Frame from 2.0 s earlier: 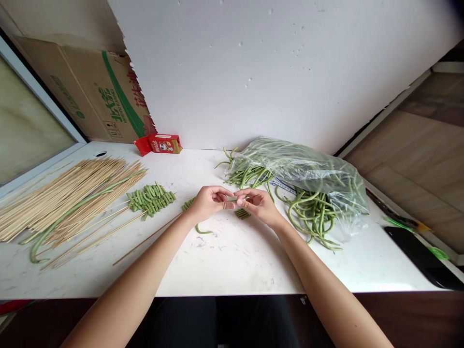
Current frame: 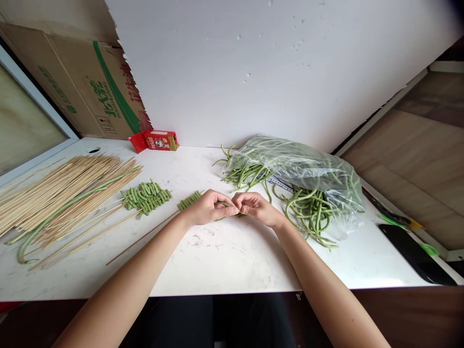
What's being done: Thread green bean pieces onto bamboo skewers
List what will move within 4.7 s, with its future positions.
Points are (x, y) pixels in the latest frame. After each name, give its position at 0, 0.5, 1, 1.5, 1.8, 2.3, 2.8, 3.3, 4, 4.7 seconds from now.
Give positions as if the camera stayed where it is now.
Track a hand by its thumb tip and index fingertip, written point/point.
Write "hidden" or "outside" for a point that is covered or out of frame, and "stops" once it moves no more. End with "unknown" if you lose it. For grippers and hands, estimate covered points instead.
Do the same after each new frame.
long green bean: (223, 204) (222, 195) (215, 194) (221, 193) (224, 196) (227, 196) (230, 196) (226, 199) (220, 196) (219, 193)
left hand: (240, 212)/(236, 214) (232, 198)/(231, 201) (228, 189)/(228, 194) (227, 189)/(232, 192) (233, 197)/(234, 201) (232, 195)/(230, 202) (236, 195)/(235, 201) (237, 201)/(237, 204) (230, 197)/(231, 201) (226, 190)/(232, 194)
right hand: (239, 210)/(240, 211) (247, 206)/(245, 205) (233, 205)/(232, 206) (242, 188)/(237, 189) (234, 199)/(232, 194) (234, 198)/(236, 194) (234, 200)/(235, 197) (234, 199)/(236, 202) (238, 201)/(238, 202) (235, 195)/(235, 198)

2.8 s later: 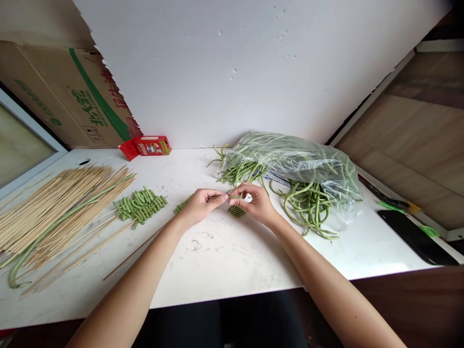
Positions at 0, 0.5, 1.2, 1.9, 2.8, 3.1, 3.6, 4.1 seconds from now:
long green bean: (225, 197) (221, 201) (215, 198) (214, 195) (222, 196) (223, 200) (221, 204) (215, 197)
left hand: (231, 196)/(231, 201) (232, 201)/(233, 204) (225, 198)/(227, 202) (220, 191)/(227, 194) (229, 199)/(230, 196) (230, 200)/(230, 200) (231, 208)/(228, 214) (223, 197)/(223, 198)

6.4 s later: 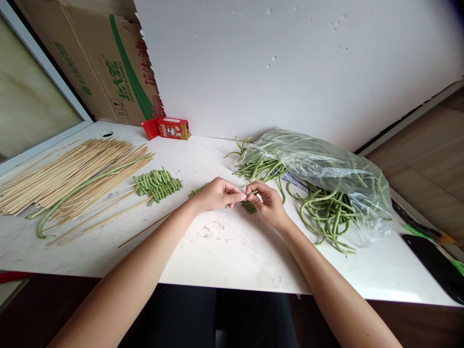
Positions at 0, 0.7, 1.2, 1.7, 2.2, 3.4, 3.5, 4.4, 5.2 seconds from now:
long green bean: (238, 195) (232, 189) (230, 183) (235, 186) (234, 189) (235, 188) (235, 189) (238, 187) (242, 189)
left hand: (248, 197)/(243, 203) (242, 182)/(241, 185) (241, 178)/(235, 180) (245, 191)/(239, 185) (248, 199)/(244, 197) (248, 195)/(243, 194) (248, 197)/(244, 194) (244, 189)/(241, 186) (250, 194)/(242, 201)

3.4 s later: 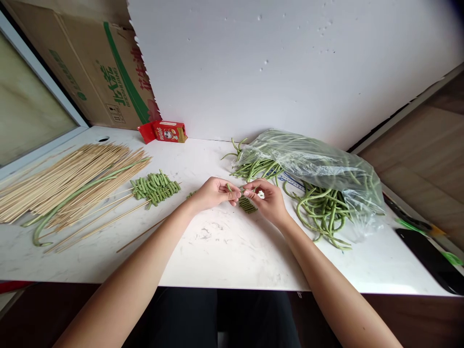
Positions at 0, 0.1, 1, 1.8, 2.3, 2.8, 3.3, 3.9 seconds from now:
left hand: (244, 195)/(240, 194) (244, 197)/(241, 194) (241, 190)/(238, 187) (246, 194)/(240, 202) (253, 201)/(243, 208) (241, 184)/(238, 191) (241, 184)/(243, 186) (246, 190)/(250, 182)
right hand: (243, 191)/(244, 190) (243, 191)/(244, 191) (243, 191)/(244, 190) (243, 192)/(245, 195) (247, 197)/(247, 198) (261, 181)/(260, 181) (264, 185)/(263, 190) (242, 197)/(244, 192)

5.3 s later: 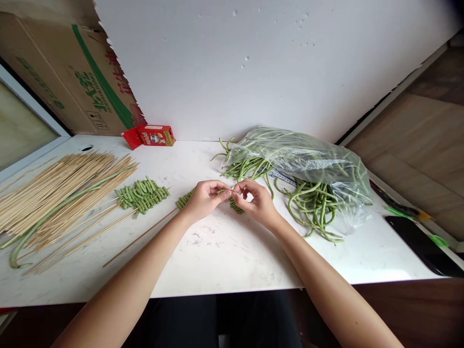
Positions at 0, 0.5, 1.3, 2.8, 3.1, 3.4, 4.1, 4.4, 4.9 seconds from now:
bamboo skewer with green bean pieces: (154, 225) (154, 225) (154, 225) (158, 220) (159, 221) (159, 220) (171, 221) (173, 222) (174, 222)
short green bean piece: hidden hidden hidden (232, 188) (231, 188) (232, 189) (228, 196) (226, 196) (222, 199)
left hand: (234, 192)/(231, 192) (231, 200)/(228, 200) (230, 193)/(231, 192) (141, 238)/(141, 231) (138, 239)/(141, 241) (128, 240)/(134, 240) (131, 242)/(137, 242) stops
right hand: (233, 194)/(235, 196) (230, 202)/(232, 203) (254, 189)/(254, 189) (237, 193)/(235, 186) (233, 194)/(234, 189) (237, 191)/(236, 187) (231, 195)/(231, 191) (229, 195)/(227, 195) (226, 200)/(224, 200)

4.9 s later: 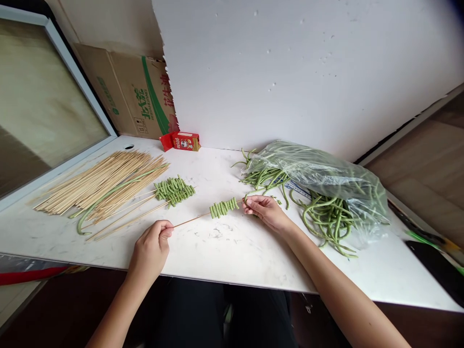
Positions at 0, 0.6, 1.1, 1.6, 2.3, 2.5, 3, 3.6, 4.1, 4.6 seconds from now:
bamboo skewer with green bean pieces: (200, 217) (201, 217) (201, 218) (209, 211) (214, 207) stops
short green bean piece: (244, 201) (245, 201) (244, 202) (252, 197) (256, 196) (256, 197) (255, 199) stops
left hand: (167, 228)/(171, 229) (166, 228)/(170, 229) (167, 229)/(170, 230) (176, 220)/(180, 220) (184, 215)/(187, 216) (183, 215)/(187, 216) (180, 219)/(187, 216) (179, 222)/(188, 217) stops
right hand: (248, 202)/(244, 203) (248, 203)/(245, 204) (248, 203)/(244, 205) (256, 196)/(250, 199) (259, 195)/(255, 198) (259, 195)/(255, 199) (256, 197)/(253, 200) (254, 199)/(251, 201) stops

